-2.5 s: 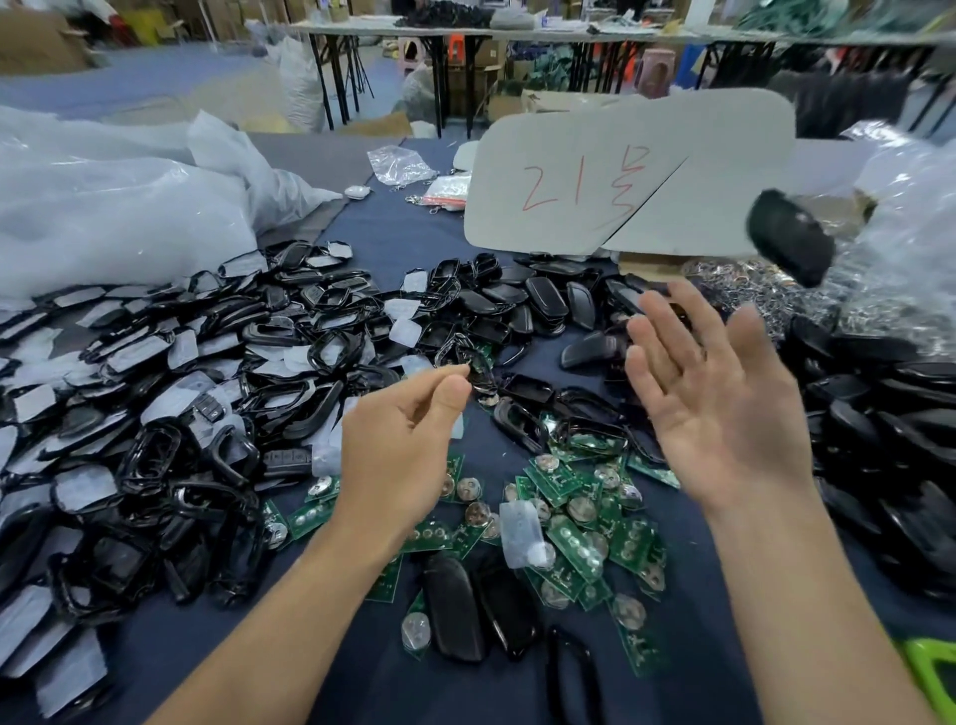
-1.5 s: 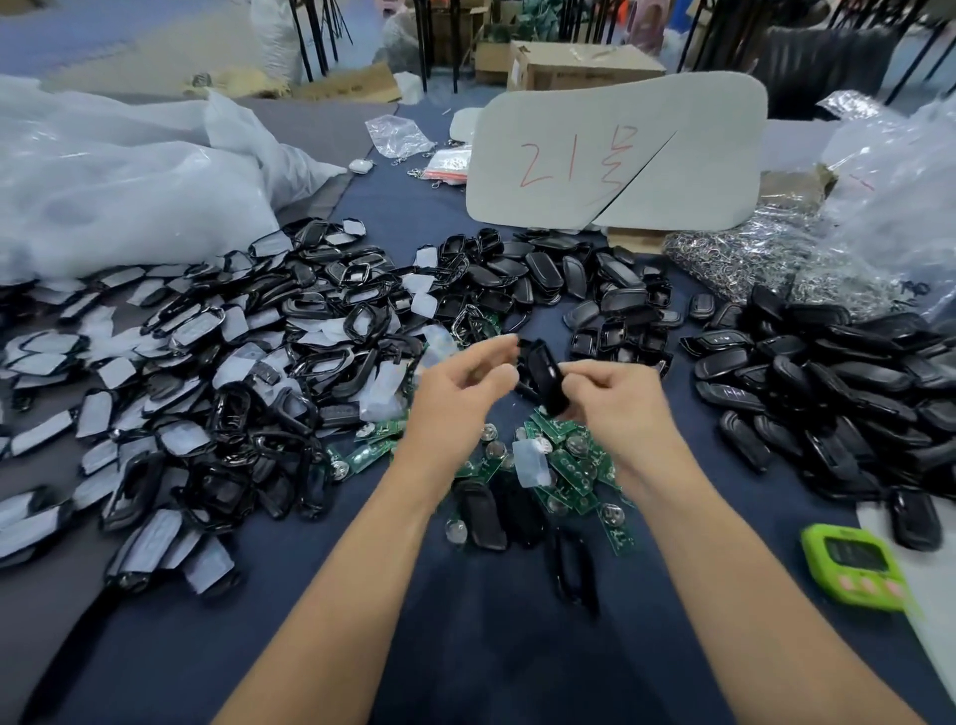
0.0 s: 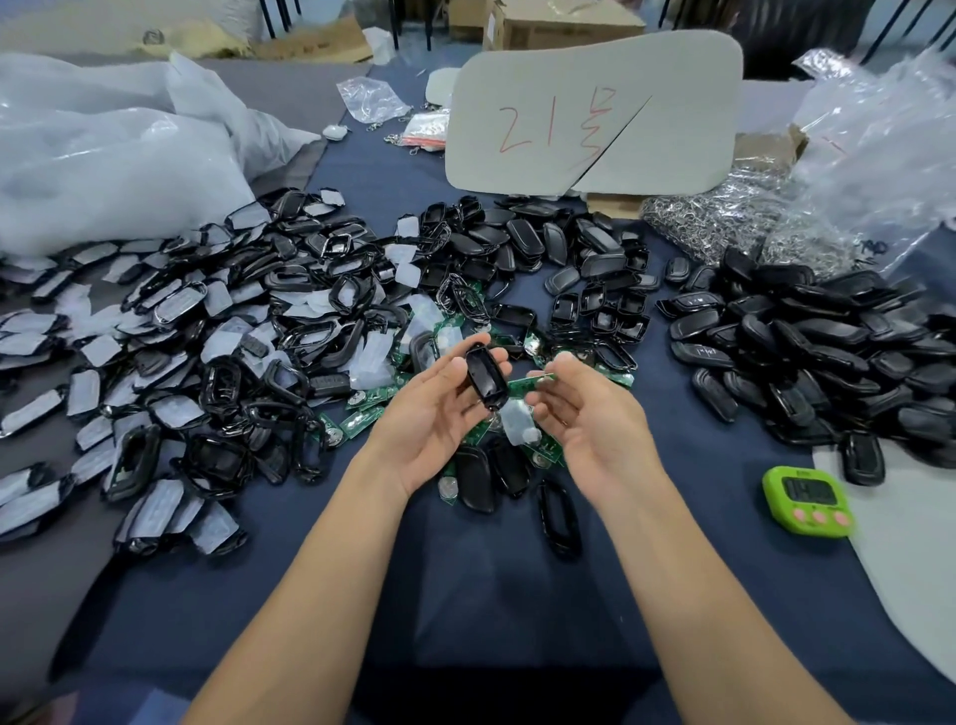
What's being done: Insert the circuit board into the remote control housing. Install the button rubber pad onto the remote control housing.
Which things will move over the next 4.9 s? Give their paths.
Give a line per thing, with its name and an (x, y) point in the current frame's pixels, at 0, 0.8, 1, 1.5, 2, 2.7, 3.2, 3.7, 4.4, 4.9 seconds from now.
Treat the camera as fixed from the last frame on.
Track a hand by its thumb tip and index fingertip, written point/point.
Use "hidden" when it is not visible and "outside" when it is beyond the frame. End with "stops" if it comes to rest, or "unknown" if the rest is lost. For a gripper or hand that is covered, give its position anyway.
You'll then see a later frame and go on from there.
black remote housing shell: (485, 375) (491, 382) (491, 385) (498, 384) (495, 376) (493, 376) (499, 384) (496, 394) (429, 414) (249, 425)
green circuit board: (524, 386) (518, 390) (509, 378) (504, 382) (524, 358) (503, 389) (503, 393) (501, 399) (440, 419) (248, 422)
left hand: (467, 358)/(489, 335) (473, 370)/(484, 348) (478, 375)/(489, 350) (493, 395)/(495, 359) (478, 378)/(482, 346) (482, 409)/(489, 358) (478, 413)/(495, 369) (490, 409)/(499, 379) (443, 433)/(462, 400) (262, 440)/(255, 421)
right hand: (545, 366)/(547, 369) (531, 380)/(531, 377) (524, 378)/(520, 368) (519, 374)/(522, 380) (542, 353)/(542, 356) (522, 382)/(519, 384) (520, 374)/(521, 373) (517, 379)/(522, 384) (454, 406)/(450, 408) (345, 378)/(329, 381)

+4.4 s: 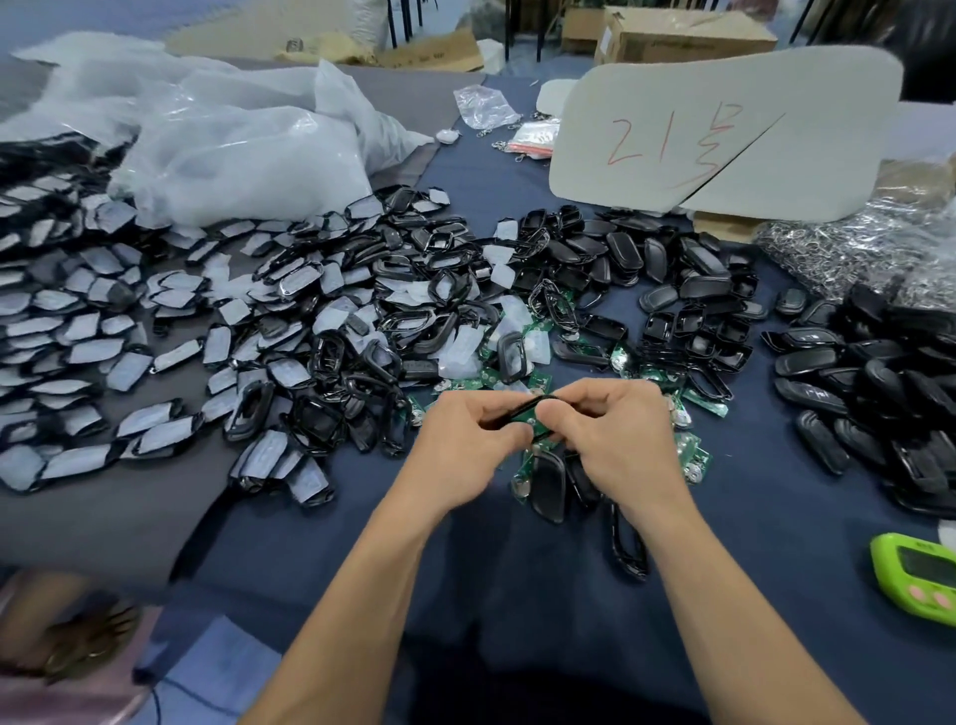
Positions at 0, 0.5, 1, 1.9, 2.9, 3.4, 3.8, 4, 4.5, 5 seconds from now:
black remote housing shell: (515, 411) (349, 395) (344, 389) (394, 390) (400, 396) (429, 396) (459, 393) (467, 399) (450, 398) (470, 402)
green circuit board: (526, 417) (349, 392) (343, 385) (393, 386) (400, 392) (428, 392) (459, 388) (467, 393) (450, 393) (470, 400)
black button cover with rubber pad: hidden hidden hidden (465, 373) (480, 388) (495, 368) (496, 379) (501, 384) (527, 399) (544, 409)
left hand: (526, 432)/(550, 403) (358, 410)/(355, 391) (351, 401)/(347, 383) (401, 401)/(398, 387) (405, 407)/(402, 390) (433, 409)/(431, 378) (466, 409)/(482, 389) (468, 415)/(486, 399) (454, 412)/(467, 392) (511, 431)/(511, 389)
right hand: (541, 407)/(539, 408) (437, 365)/(422, 366) (433, 389)/(419, 384) (492, 372)/(480, 367) (505, 395)/(496, 380) (517, 383)/(509, 365) (500, 414)/(507, 392) (507, 402)/(509, 390) (536, 413)/(535, 397) (557, 424)/(554, 404)

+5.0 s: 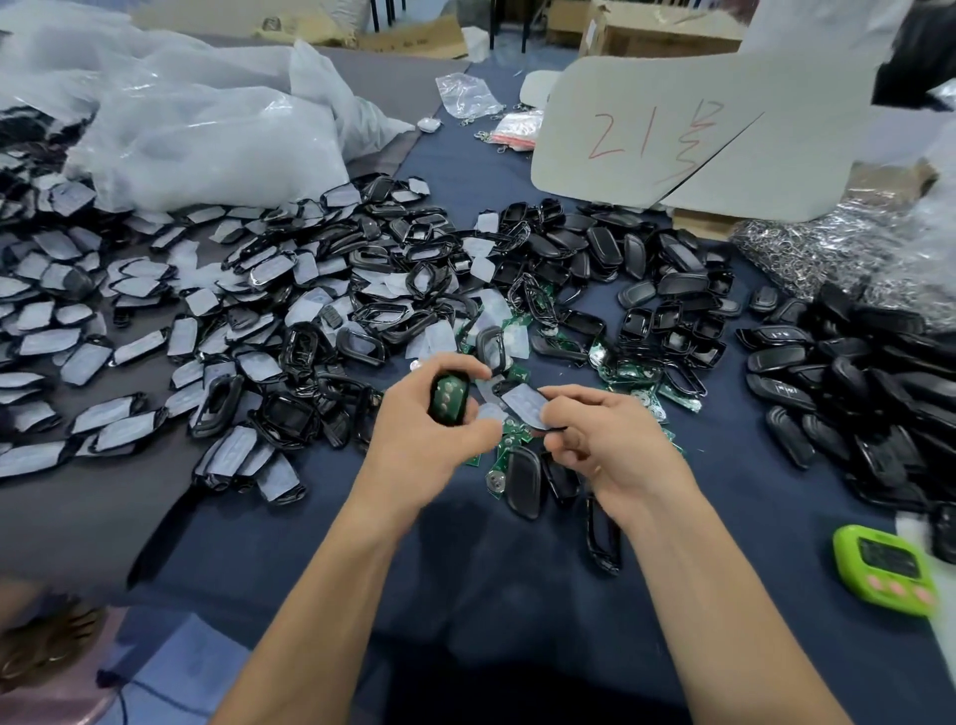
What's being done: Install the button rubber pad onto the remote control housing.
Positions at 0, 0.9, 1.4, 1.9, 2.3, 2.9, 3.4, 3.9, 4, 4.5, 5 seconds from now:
black remote housing shell: (448, 398) (456, 404) (457, 405) (507, 423) (497, 421) (507, 427) (522, 442) (537, 433) (531, 434) (531, 435) (555, 442)
green circuit board: (448, 396) (454, 406) (478, 415) (505, 426) (497, 424) (506, 423) hidden hidden hidden hidden hidden
black button cover with rubber pad: (524, 405) (523, 418) (522, 406) (550, 395) (565, 403) (541, 427) (530, 442) (544, 435) (537, 435) (537, 436) (559, 444)
left hand: (490, 427)/(491, 385) (501, 416)/(495, 425) (504, 417)/(490, 428) (546, 413)/(549, 390) (558, 435)/(563, 399) (512, 435)/(531, 411) (512, 479)/(542, 433) (518, 445)/(550, 402) (520, 451)/(545, 405) (533, 450)/(551, 403) (543, 403)/(554, 391)
right hand: (536, 420)/(534, 400) (538, 423)/(543, 405) (537, 420)/(535, 421) (556, 392)/(534, 408) (571, 406)/(546, 400) (527, 449)/(527, 416) (512, 471)/(520, 429) (531, 452)/(522, 404) (526, 458)/(525, 410) (526, 459)/(530, 408) (539, 451)/(525, 404)

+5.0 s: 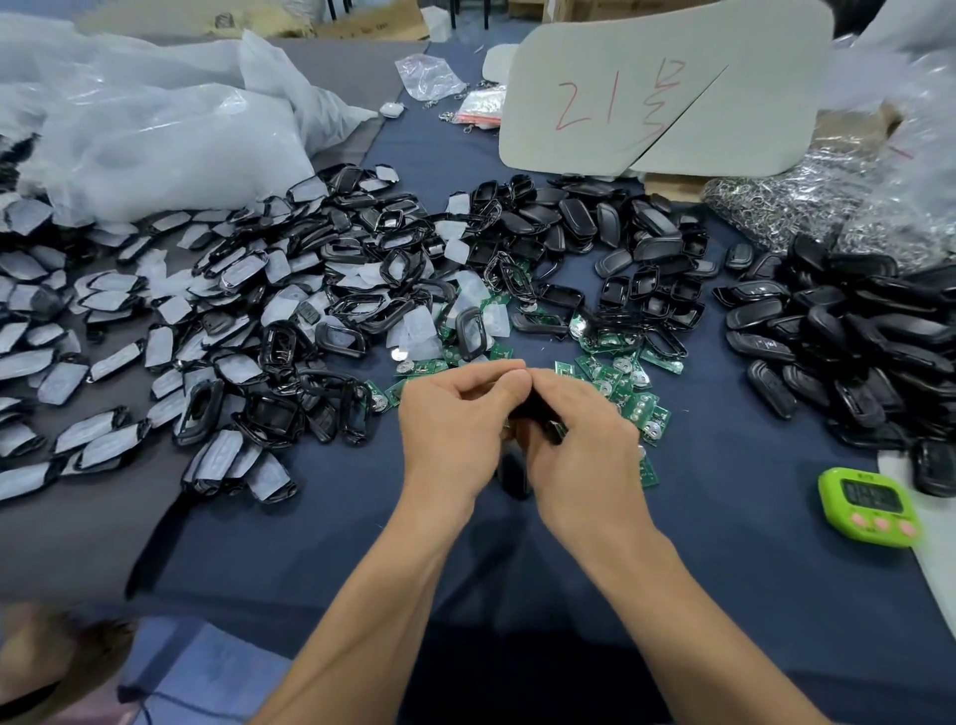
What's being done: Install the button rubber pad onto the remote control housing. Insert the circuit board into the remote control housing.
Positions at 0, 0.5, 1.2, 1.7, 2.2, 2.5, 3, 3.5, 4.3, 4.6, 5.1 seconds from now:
black remote housing shell: (538, 414) (547, 402) (545, 384) (545, 396) (559, 390) (555, 408) (622, 412) hidden hidden hidden hidden
black button cover with rubber pad: (542, 416) (547, 401) (545, 384) (548, 396) (562, 390) (558, 408) (622, 412) hidden hidden hidden hidden
black remote housing shell: (512, 474) (512, 474) (512, 474) (512, 474) (512, 474) (512, 474) (512, 474) (512, 474) (512, 474) (512, 474) (503, 447)
left hand: (524, 377)/(532, 363) (525, 379)/(547, 368) (547, 369)/(567, 374) (529, 367)/(566, 377) (560, 377)/(583, 385) (555, 376)/(591, 394) (600, 406)/(596, 376) (533, 401)/(538, 370) (517, 397)/(539, 381) (502, 389)/(521, 359) (517, 438)/(531, 393)
right hand: (524, 425)/(505, 379) (557, 389)/(545, 365) (556, 384)/(540, 373) (552, 398)/(536, 382) (550, 411)/(530, 402) (553, 427)/(533, 421) (627, 418)/(627, 438) (639, 358)/(604, 331) (661, 356)/(651, 371) (609, 370)/(584, 357) (639, 391)/(627, 386)

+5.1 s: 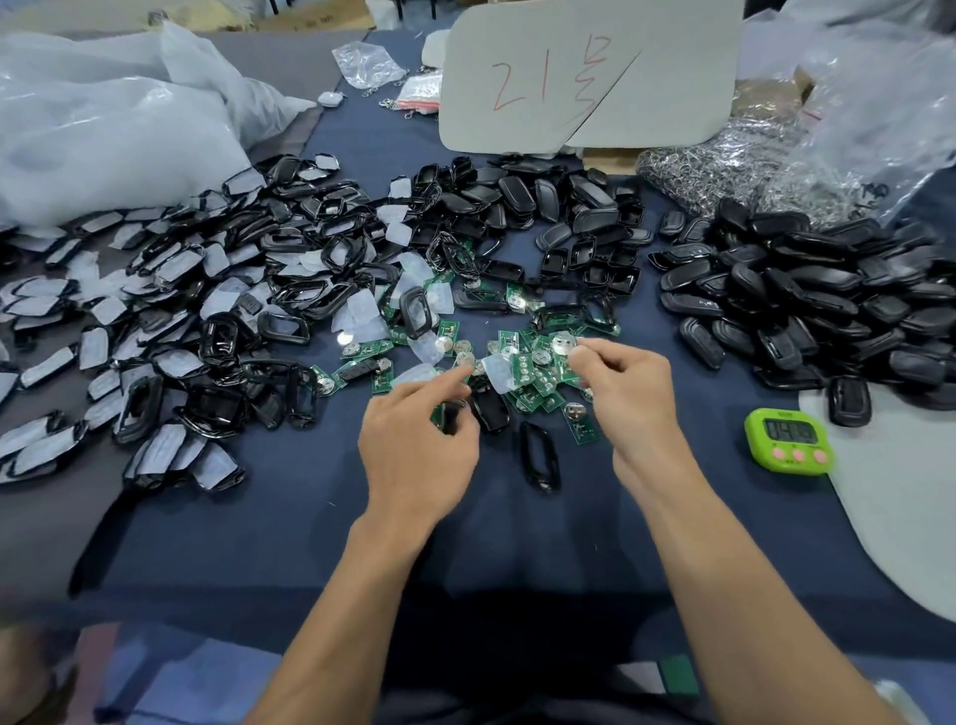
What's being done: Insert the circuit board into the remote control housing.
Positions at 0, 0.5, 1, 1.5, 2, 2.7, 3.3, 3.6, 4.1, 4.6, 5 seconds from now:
black remote housing shell: (450, 417) (486, 407) (471, 375) (472, 381) (467, 374) (444, 366) (466, 357) (474, 354) (471, 360) (473, 361) (441, 372)
green circuit board: (565, 350) (558, 393) (547, 391) (504, 404) (533, 377) (531, 370) (505, 364) (489, 356) (481, 364) (481, 363) (450, 378)
left hand: (460, 406)/(470, 362) (445, 439)/(472, 388) (446, 375)/(465, 355) (450, 388)/(461, 370) (448, 384)/(457, 365) (428, 376)/(438, 356) (453, 384)/(460, 349) (457, 381)/(461, 352) (455, 388)/(464, 360) (466, 387)/(461, 368) (455, 400)/(471, 377)
right hand: (573, 352)/(560, 347) (550, 407)/(548, 375) (556, 391)/(553, 382) (516, 379)/(515, 370) (528, 366)/(529, 361) (526, 351)/(521, 361) (517, 361)/(496, 334) (494, 350)/(497, 336) (489, 359)/(484, 346) (473, 367)/(504, 310) (460, 382)/(456, 377)

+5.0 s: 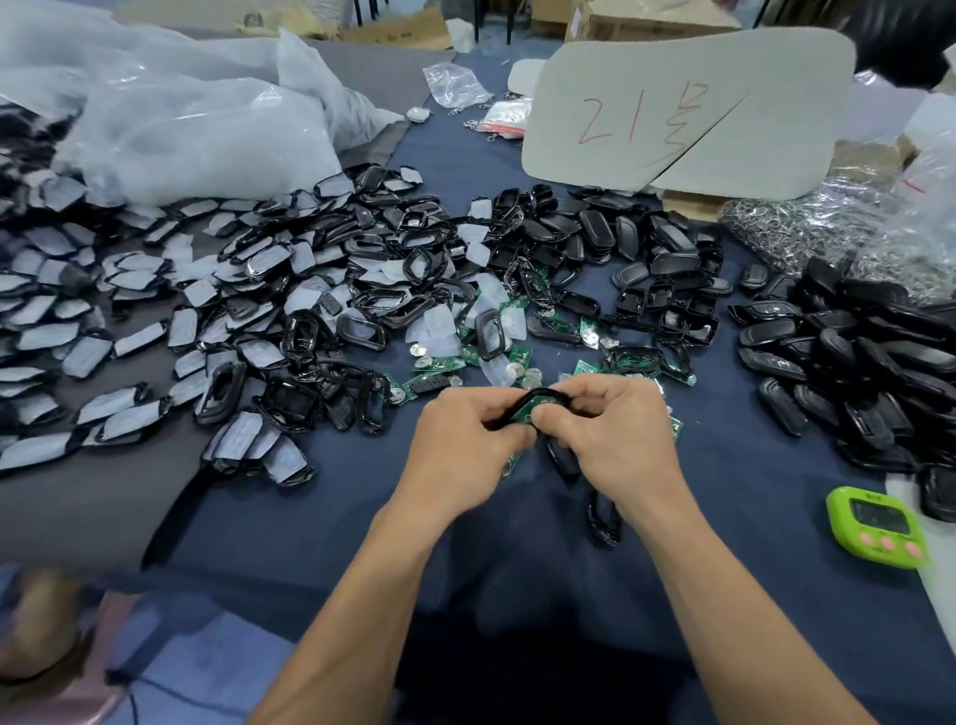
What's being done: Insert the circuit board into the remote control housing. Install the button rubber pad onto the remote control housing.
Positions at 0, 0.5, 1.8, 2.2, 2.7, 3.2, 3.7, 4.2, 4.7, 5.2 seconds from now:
black remote housing shell: (530, 405) (259, 383) (481, 387) (500, 397) (523, 398) (537, 405) (553, 403) (562, 402) (539, 420) (523, 409)
green circuit board: (530, 410) (261, 380) (481, 390) (500, 398) (523, 400) (537, 408) (552, 398) (554, 392) hidden hidden
black button cover with rubber pad: hidden hidden (541, 406) (586, 402) (583, 407) (595, 402) (617, 422) (625, 414) (618, 411) (588, 405)
left hand: (532, 433)/(552, 413) (281, 396)/(266, 365) (521, 398)/(506, 406) (550, 404)/(550, 361) (578, 411)/(567, 418) (585, 416)/(593, 412) (558, 408)/(582, 391) (563, 405)/(585, 393) (583, 451)/(609, 407) (578, 399)/(581, 394)
right hand: (538, 415)/(538, 411) (348, 416)/(338, 417) (553, 407)/(528, 386) (592, 416)/(584, 403) (615, 429)/(602, 421) (581, 430)/(587, 372) (623, 437)/(598, 405) (635, 427)/(602, 400) (634, 418)/(588, 408) (615, 441)/(618, 415)

